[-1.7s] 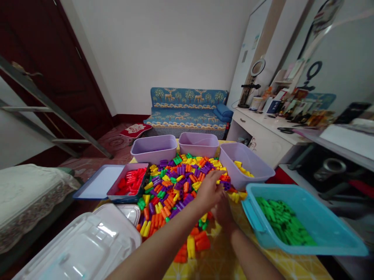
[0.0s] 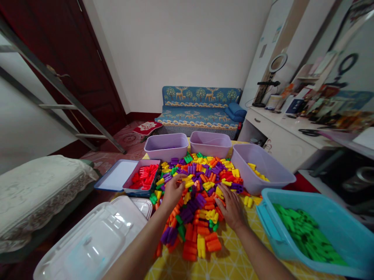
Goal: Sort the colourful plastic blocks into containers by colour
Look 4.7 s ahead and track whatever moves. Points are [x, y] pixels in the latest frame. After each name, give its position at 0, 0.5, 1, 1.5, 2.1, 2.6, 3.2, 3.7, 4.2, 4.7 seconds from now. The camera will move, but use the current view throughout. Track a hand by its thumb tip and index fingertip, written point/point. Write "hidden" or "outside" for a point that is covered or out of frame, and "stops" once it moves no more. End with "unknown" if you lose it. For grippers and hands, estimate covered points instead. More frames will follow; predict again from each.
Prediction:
yellow plastic block: [188, 183] [187, 196] [187, 189] [183, 188] [179, 187] [181, 186] [180, 187] [180, 188] [183, 183] [186, 178]
left hand: [184, 183]/[187, 177] [184, 201]/[191, 192] [186, 191]/[186, 185] unknown

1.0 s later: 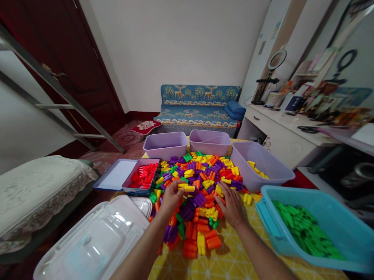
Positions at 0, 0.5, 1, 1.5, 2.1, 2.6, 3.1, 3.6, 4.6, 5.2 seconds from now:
yellow plastic block: [186, 187] [183, 186] [179, 185] [181, 185] [179, 185] [180, 186] [183, 181] [185, 176] [187, 170] [250, 137]

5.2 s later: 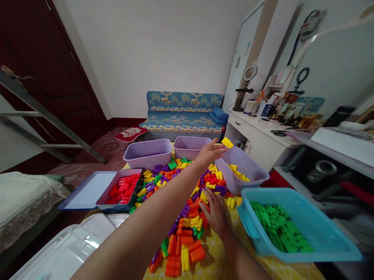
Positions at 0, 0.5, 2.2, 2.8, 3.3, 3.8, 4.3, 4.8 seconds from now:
translucent white plastic lid: [53, 257] [53, 257] [53, 257] outside outside outside outside outside
pile of mixed colourful blocks: [184, 204] [181, 204] [182, 202] [181, 199] [183, 196] [184, 197] [184, 195] [186, 194]
left hand: [225, 152]/[221, 141] [166, 203]/[169, 190] [149, 205]/[155, 198] [122, 224]/[131, 221] [116, 253]/[128, 244] [114, 237]/[121, 228] [110, 247]/[120, 232] [114, 250]/[122, 237]
right hand: [204, 202]/[203, 190] [202, 202]/[203, 190] [202, 198]/[200, 193] outside/[127, 251] [153, 233]/[147, 224] [139, 246]/[136, 237] [134, 246]/[128, 236] [146, 222]/[143, 218]

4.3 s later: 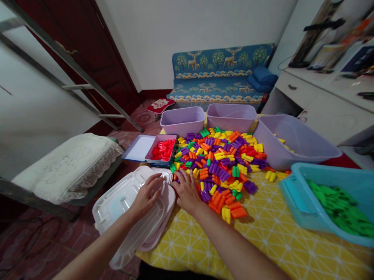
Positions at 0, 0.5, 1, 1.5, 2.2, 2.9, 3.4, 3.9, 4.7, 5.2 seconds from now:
translucent white plastic lid: [131, 212] [130, 214] [131, 214] [131, 214] [128, 215] [130, 209] [138, 212] [138, 204] stops
pile of mixed colourful blocks: [217, 163] [219, 162] [219, 162] [219, 162] [217, 163] [218, 163] [220, 163] [219, 164] [220, 159] [222, 155]
bunch of mostly orange blocks: hidden hidden hidden hidden [226, 207] [226, 207] [226, 207] [226, 208] [225, 201] [221, 183]
left hand: [161, 188]/[166, 180] [164, 191]/[168, 184] [164, 191]/[169, 184] [164, 190]/[168, 184] [174, 174]/[175, 177] [169, 167]/[167, 179] [182, 173]/[178, 180] [207, 224]/[209, 191] [212, 204]/[208, 184] [212, 192]/[212, 179]
right hand: [177, 192]/[171, 185] [184, 178]/[181, 174] [178, 180]/[168, 168] [185, 180]/[180, 179] [182, 189]/[177, 184] [159, 193]/[153, 187] [208, 162]/[206, 161] [229, 221]/[251, 200] [225, 208]/[238, 190] [222, 193]/[231, 180]

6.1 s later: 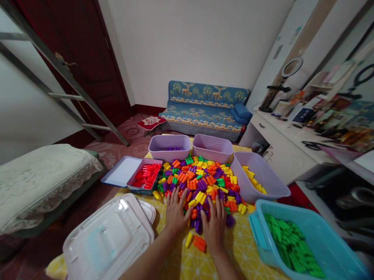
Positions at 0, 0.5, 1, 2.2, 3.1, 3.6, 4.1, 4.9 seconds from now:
handful of purple blocks: hidden hidden hidden hidden [199, 195] [187, 177] [181, 153] hidden
left hand: [189, 207]/[187, 190] [194, 202]/[197, 187] [197, 201]/[199, 191] [192, 193]/[196, 186] [196, 194]/[198, 190] [186, 178]/[188, 174] [179, 152]/[175, 148] [191, 194]/[192, 186]
right hand: [205, 210]/[208, 198] [203, 196]/[200, 188] [204, 204]/[204, 193] [209, 214]/[203, 201] [204, 205]/[204, 191] [187, 177]/[188, 167] unknown

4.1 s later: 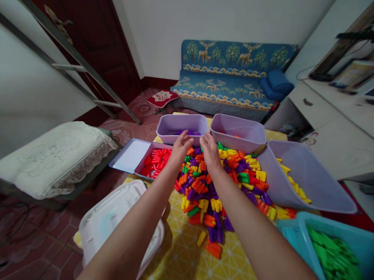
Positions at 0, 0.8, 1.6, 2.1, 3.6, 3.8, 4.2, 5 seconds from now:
yellow plastic block: hidden [219, 164] [247, 189] hidden hidden hidden hidden hidden
orange plastic block: hidden hidden hidden [217, 183] [218, 189] [221, 189] [230, 174] [248, 171]
left hand: [193, 139]/[189, 133] [206, 189]/[208, 179] [207, 189]/[208, 177] [207, 189]/[208, 177] [211, 191]/[213, 173] [214, 188]/[220, 172] stops

